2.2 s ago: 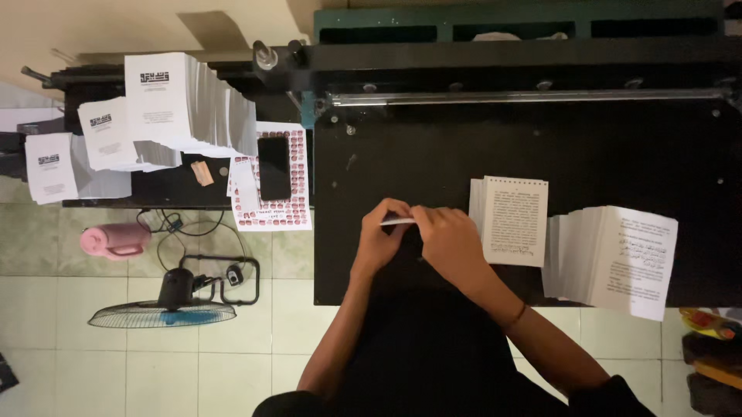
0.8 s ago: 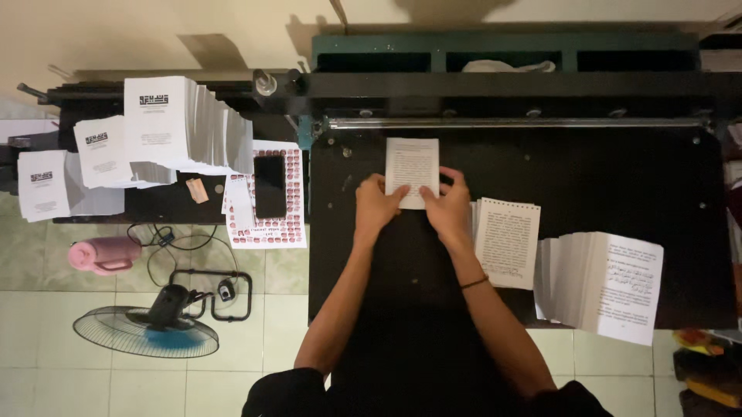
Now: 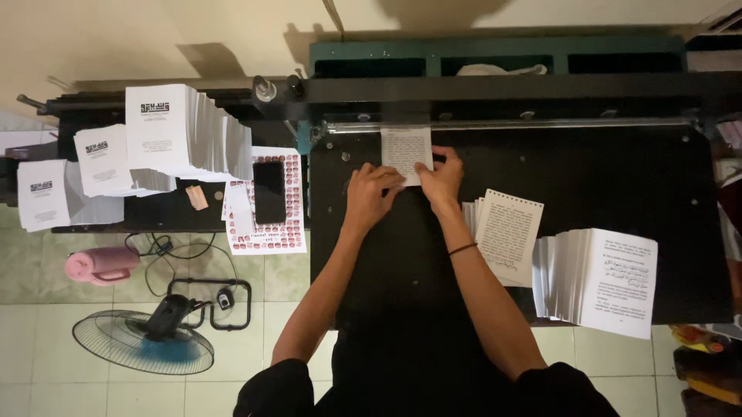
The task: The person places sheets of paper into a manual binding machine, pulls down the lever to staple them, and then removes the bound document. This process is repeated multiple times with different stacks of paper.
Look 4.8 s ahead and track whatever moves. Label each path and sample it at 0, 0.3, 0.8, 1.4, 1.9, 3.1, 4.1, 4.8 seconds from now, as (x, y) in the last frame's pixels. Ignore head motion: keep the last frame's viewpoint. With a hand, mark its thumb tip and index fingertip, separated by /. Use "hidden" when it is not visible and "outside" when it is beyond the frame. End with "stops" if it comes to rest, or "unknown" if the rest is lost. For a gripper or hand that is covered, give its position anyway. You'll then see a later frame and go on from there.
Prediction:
bundle of printed pages: (407, 154) (407, 155) (407, 155) (408, 156) (407, 157) (414, 175) (467, 236) (521, 243)
left hand: (402, 188)/(403, 182) (400, 190)/(401, 182) (399, 191)/(391, 158) (404, 190)/(407, 186) (397, 191)/(400, 187) (375, 191)/(358, 176) (450, 238)/(427, 214) (512, 252)/(476, 213)
right hand: (417, 165)/(430, 148) (422, 180)/(432, 149) (422, 182)/(433, 147) (423, 182)/(434, 148) (422, 182)/(433, 148) (434, 202)/(444, 171) (479, 262)/(496, 271) (510, 249)/(555, 232)

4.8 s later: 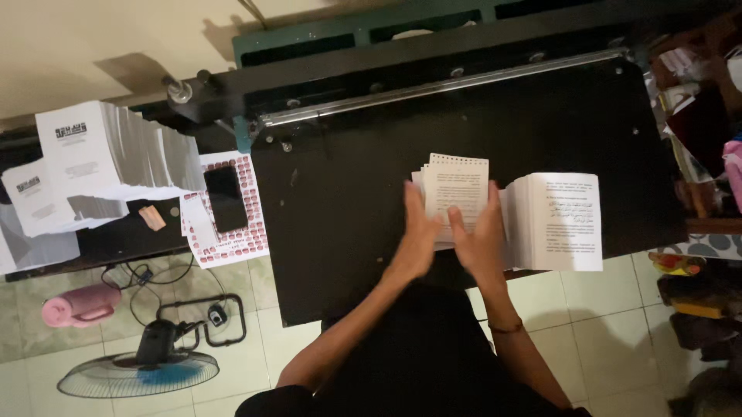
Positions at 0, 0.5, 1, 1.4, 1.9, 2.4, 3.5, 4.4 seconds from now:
bundle of printed pages: (566, 221) (566, 221) (566, 221) (564, 220) (571, 220) (573, 236) (383, 225) (380, 217)
left hand: (444, 211)/(411, 180) (455, 172)/(454, 163) (504, 212)/(515, 195) (509, 209)/(517, 191) (511, 211)/(521, 196) (553, 236)/(528, 197) (382, 235)/(368, 226) (372, 220)/(366, 215)
right hand: (449, 209)/(490, 184) (446, 247)/(473, 194) (537, 217)/(594, 190) (539, 214)/(607, 186) (543, 215)/(634, 181) (590, 234)/(610, 213) (376, 229)/(389, 218) (383, 220)/(384, 216)

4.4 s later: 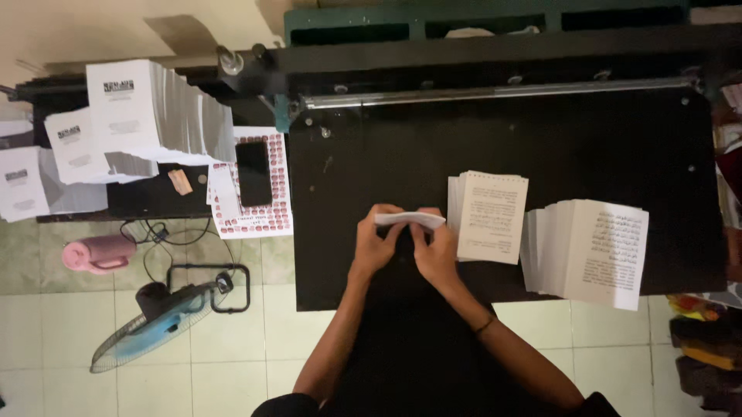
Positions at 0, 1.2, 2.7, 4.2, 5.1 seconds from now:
bundle of printed pages: (409, 219) (387, 129) (390, 130) (397, 170) (501, 214)
left hand: (404, 222)/(399, 216) (385, 169)/(384, 156) (378, 169)/(380, 161) (353, 178)/(366, 167) (457, 224)/(450, 206)
right hand: (414, 224)/(416, 220) (398, 140)/(414, 118) (408, 155)/(417, 127) (416, 200)/(420, 182) (497, 246)/(495, 233)

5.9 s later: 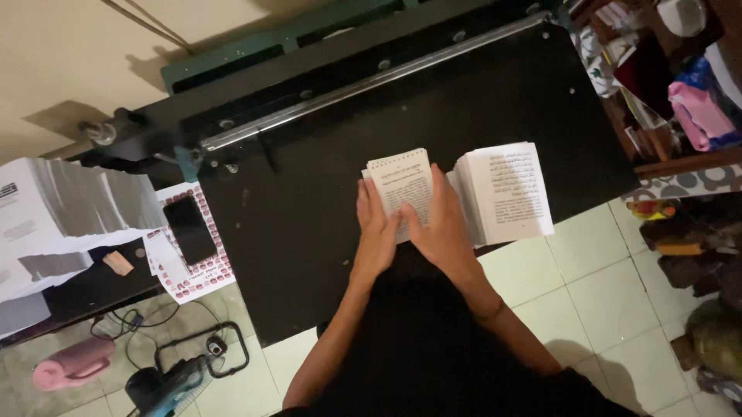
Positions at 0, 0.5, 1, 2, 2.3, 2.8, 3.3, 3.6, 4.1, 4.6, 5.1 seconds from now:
bundle of printed pages: (509, 192) (509, 192) (509, 192) (545, 192) (523, 194) (522, 195) (447, 215) (350, 231) (355, 253) (352, 241) (299, 164)
left hand: (396, 211)/(367, 177) (389, 208)/(359, 182) (384, 206)/(353, 184) (374, 212)/(348, 186) (375, 213)/(349, 188) (377, 213)/(353, 190) (406, 230)/(375, 188) (345, 244)/(337, 237) (344, 253)/(336, 254) (336, 242)/(330, 245) (301, 192)/(284, 174)
right hand: (409, 205)/(436, 167) (479, 192)/(549, 152) (482, 186)/(529, 160) (547, 189)/(570, 180) (532, 189)/(562, 179) (531, 191)/(558, 179) (453, 220)/(458, 203) (349, 237)/(359, 225) (346, 251)/(357, 246) (342, 239)/(349, 239) (308, 194)/(314, 164)

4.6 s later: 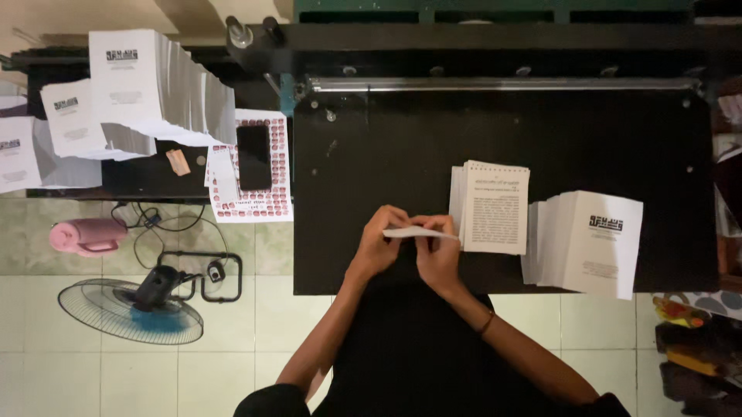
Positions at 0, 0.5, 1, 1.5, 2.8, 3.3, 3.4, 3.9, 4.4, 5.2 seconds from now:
bundle of printed pages: (421, 233) (398, 140) (393, 128) (392, 119) (393, 119) (394, 120) (394, 118) (394, 120) (391, 167) (494, 219)
left hand: (408, 228)/(405, 229) (390, 167)/(380, 144) (384, 167)/(366, 130) (381, 155)/(384, 142) (391, 156)/(389, 146) (386, 155)/(385, 148) (384, 156)/(384, 148) (385, 156)/(384, 147) (361, 164)/(361, 158) (460, 223)/(447, 195)
right hand: (416, 228)/(424, 230) (404, 172)/(420, 145) (406, 149)/(417, 126) (401, 139)/(414, 114) (410, 149)/(423, 108) (410, 149)/(424, 109) (410, 150)/(424, 109) (410, 149)/(423, 110) (413, 200)/(424, 169) (438, 253)/(463, 229)

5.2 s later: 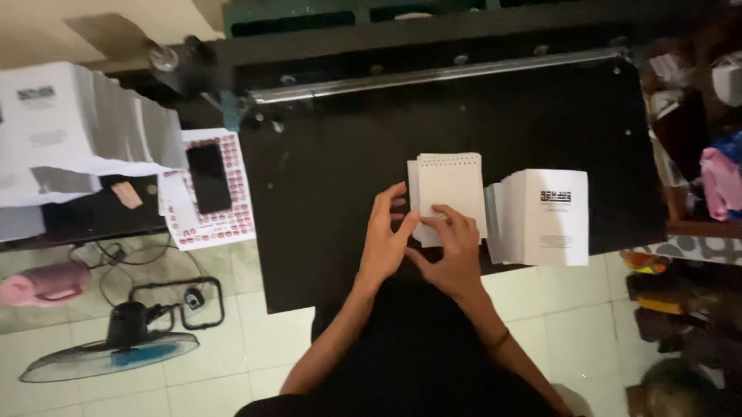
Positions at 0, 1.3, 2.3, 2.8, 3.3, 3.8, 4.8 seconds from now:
page bundle with black logo title page: (556, 217) (556, 217) (385, 201) (383, 215) (379, 231) (364, 217) (367, 203)
left hand: (417, 212)/(402, 185) (448, 216)/(420, 178) (375, 206)/(373, 199) (372, 220)/(368, 214) (368, 223)/(363, 225) (362, 217)/(348, 218) (357, 200)/(352, 201)
right hand: (402, 244)/(423, 217) (532, 215)/(553, 209) (397, 224)/(421, 202) (371, 219)/(377, 215) (366, 221)/(369, 218) (380, 223)/(374, 217) (384, 199)/(369, 194)

